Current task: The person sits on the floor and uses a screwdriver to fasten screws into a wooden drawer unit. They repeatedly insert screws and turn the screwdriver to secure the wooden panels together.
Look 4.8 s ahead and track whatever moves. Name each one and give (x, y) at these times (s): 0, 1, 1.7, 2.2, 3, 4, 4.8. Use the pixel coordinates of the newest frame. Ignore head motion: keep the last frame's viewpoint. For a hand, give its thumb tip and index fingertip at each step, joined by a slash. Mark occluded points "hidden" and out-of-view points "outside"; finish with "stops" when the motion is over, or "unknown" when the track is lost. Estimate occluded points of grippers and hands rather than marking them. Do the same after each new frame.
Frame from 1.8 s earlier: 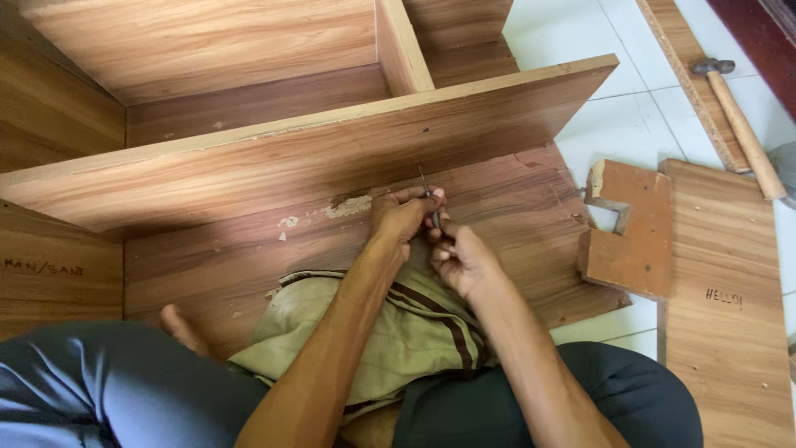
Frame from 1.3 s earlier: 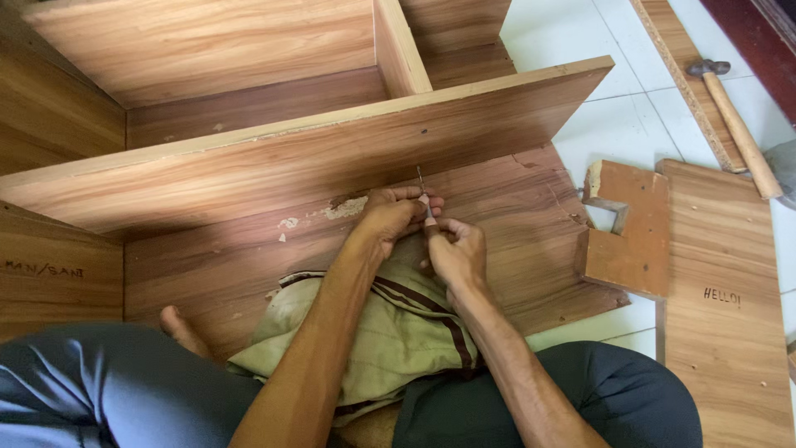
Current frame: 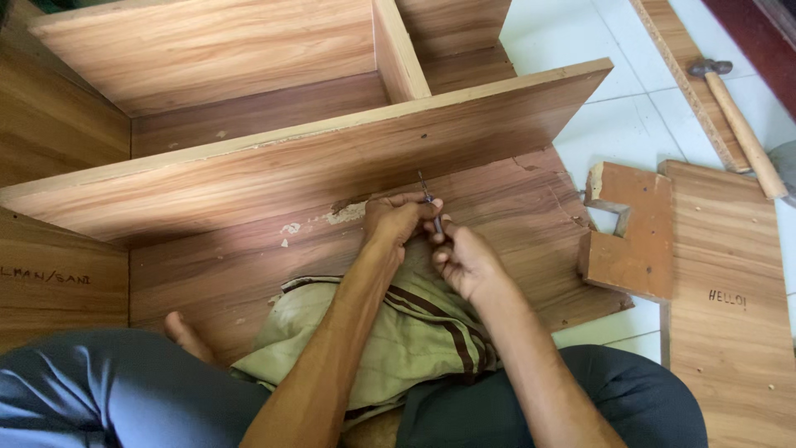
small screwdriver: (434, 217) (431, 213) (427, 215) (434, 216) (496, 326) (478, 304) (473, 186)
wooden drawer unit: (292, 152) (292, 152) (292, 152) (292, 152) (299, 218) (310, 190) (302, 121)
khaki cloth with brown stripes: (371, 343) (371, 343) (371, 343) (371, 343) (371, 343) (371, 343) (375, 252)
left hand: (437, 204)/(431, 197) (427, 209)/(428, 200) (425, 208)/(433, 199) (435, 201)/(433, 197) (334, 264)/(312, 171) (77, 234)/(56, 216) (113, 129)/(82, 109)
right hand: (441, 224)/(428, 226) (436, 225)/(429, 232) (432, 224)/(424, 229) (430, 218)/(423, 232) (503, 353)/(489, 340) (460, 317)/(515, 278) (447, 190)/(487, 165)

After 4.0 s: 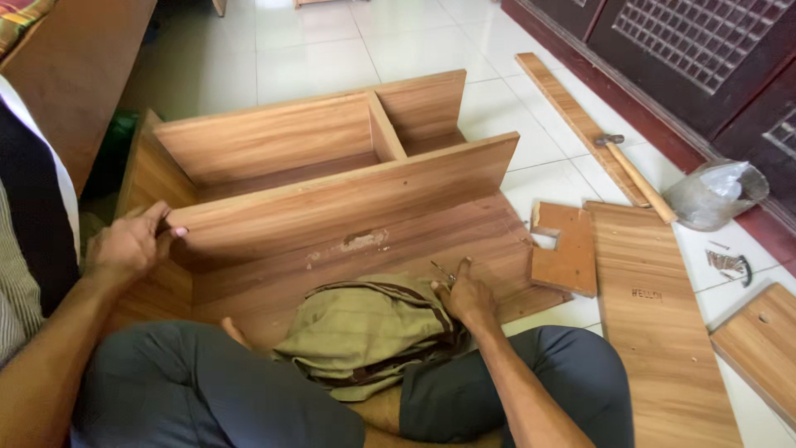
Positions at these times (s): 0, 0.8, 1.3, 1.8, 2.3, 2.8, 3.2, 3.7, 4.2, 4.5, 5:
small screwdriver: (448, 276) (438, 204) (479, 203) (519, 199) (514, 185) (535, 187) (625, 236) (646, 276) (614, 274) (538, 275) (419, 277)
wooden drawer unit: (323, 209) (313, 172) (327, 158) (323, 158) (297, 172) (280, 175) (276, 167) (310, 162) (334, 155) (339, 146) (376, 149)
notched wooden block: (566, 249) (566, 249) (566, 249) (542, 176) (530, 174) (528, 179) (601, 230) (644, 274) (622, 267) stops
khaki cloth with brown stripes: (371, 333) (371, 265) (379, 248) (379, 248) (358, 259) (349, 258) (350, 252) (387, 241) (429, 208) (451, 193) (464, 195)
left hand: (178, 230)/(164, 220) (191, 177)/(171, 165) (215, 160)/(186, 126) (177, 234)/(152, 218) (153, 272)/(158, 275) (166, 268)/(169, 271) (174, 260)/(176, 265) (213, 262)/(204, 274) (307, 258)/(306, 287) (345, 240)/(341, 268) (241, 127)/(207, 108)
right hand: (435, 285)/(472, 257) (419, 208)/(446, 191) (463, 196)/(462, 200) (501, 220)/(518, 203) (496, 206)/(515, 177) (503, 218)/(530, 174) (593, 275)/(619, 222) (659, 340)/(646, 285) (575, 285)/(576, 261) (342, 278)/(363, 246) (383, 266)/(395, 252)

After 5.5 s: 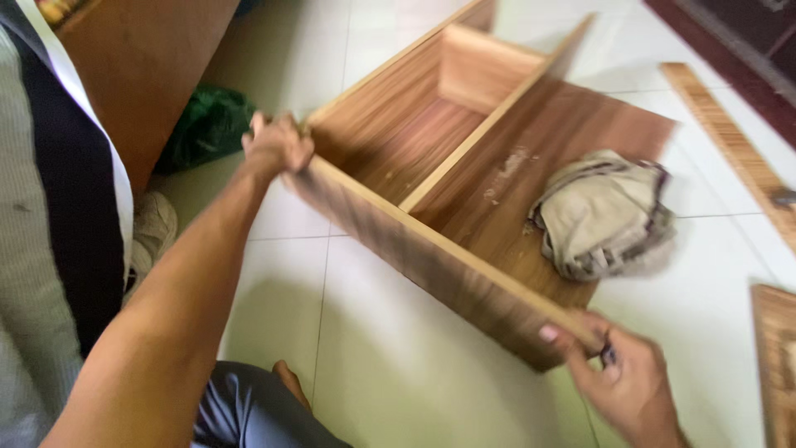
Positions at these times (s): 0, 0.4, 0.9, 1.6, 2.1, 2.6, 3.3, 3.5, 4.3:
small screwdriver: (608, 356) (728, 270) (596, 286) (571, 277) (571, 278) (476, 371) (519, 302) (518, 301) (497, 329)
wooden drawer unit: (473, 168) (462, 192) (476, 194) (487, 174) (468, 178) (475, 178) (470, 165) (455, 162) (461, 187)
khaki cloth with brown stripes: (603, 215) (552, 147) (552, 133) (561, 118) (540, 99) (550, 94) stops
left hand: (308, 132)/(290, 122) (349, 255)/(327, 259) (397, 315)/(362, 275) (402, 296)/(397, 235) (441, 299)/(442, 230) (446, 298)/(455, 232) (437, 300)/(434, 220) (429, 303)/(429, 212) (438, 286)/(455, 227)
right hand: (556, 336)/(563, 314) (667, 244)/(712, 243) (541, 280)/(629, 241) (519, 277)/(602, 229) (539, 276)/(560, 233) (441, 378)/(444, 322) (487, 282)/(483, 271) (488, 286)/(480, 290) (468, 331)/(468, 327)

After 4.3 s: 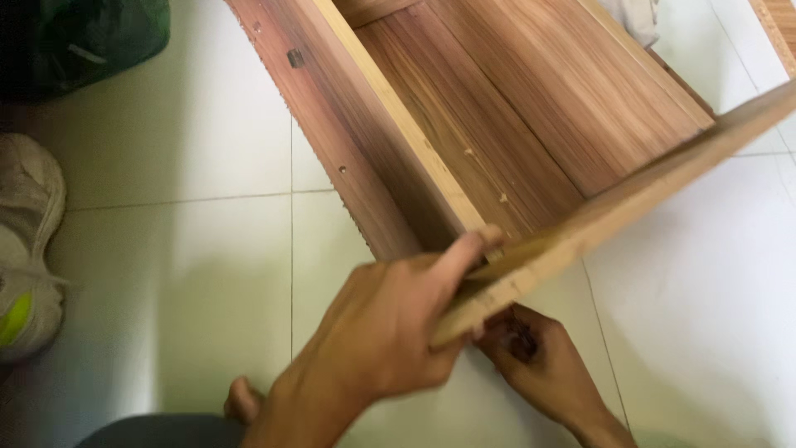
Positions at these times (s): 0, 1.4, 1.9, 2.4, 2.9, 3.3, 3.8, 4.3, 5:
small screwdriver: (522, 340) outside outside outside outside (747, 359) (593, 351) (586, 361) (571, 360)
wooden drawer unit: (498, 149) (561, 190) (613, 144) (601, 147) (585, 151) (578, 167) (573, 153) (578, 152) (566, 152)
left hand: (468, 334)/(499, 236) (423, 351)/(438, 270) (517, 292)/(523, 222) unknown
right hand: (485, 341)/(483, 331) outside outside outside outside (682, 335)/(678, 321) (532, 332)/(525, 310) (522, 338)/(517, 314) (521, 325)/(511, 312)

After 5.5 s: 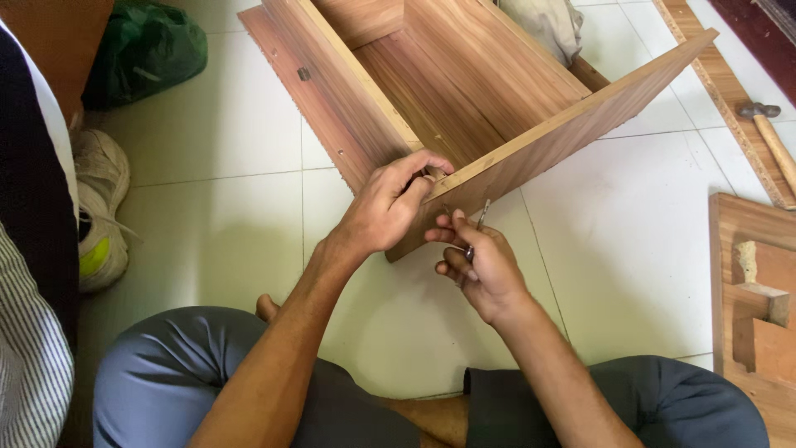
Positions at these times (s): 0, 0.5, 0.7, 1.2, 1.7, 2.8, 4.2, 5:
small screwdriver: (475, 239) (482, 222) (488, 224) (485, 223) (472, 224) (483, 227) (464, 255) (464, 254)
left hand: (424, 178)/(444, 169) (423, 176)/(442, 169) (423, 177)/(441, 168) (425, 176)/(443, 167) (422, 176)/(441, 167) (419, 177)/(442, 165) (441, 235)/(445, 227) (450, 228)/(453, 225)
right hand: (459, 211)/(442, 223) (457, 204)/(443, 226) (454, 206)/(451, 222) (448, 203)/(445, 223) (453, 201)/(438, 225) (442, 207)/(440, 222) (464, 265)/(460, 241) (466, 254)/(463, 256)

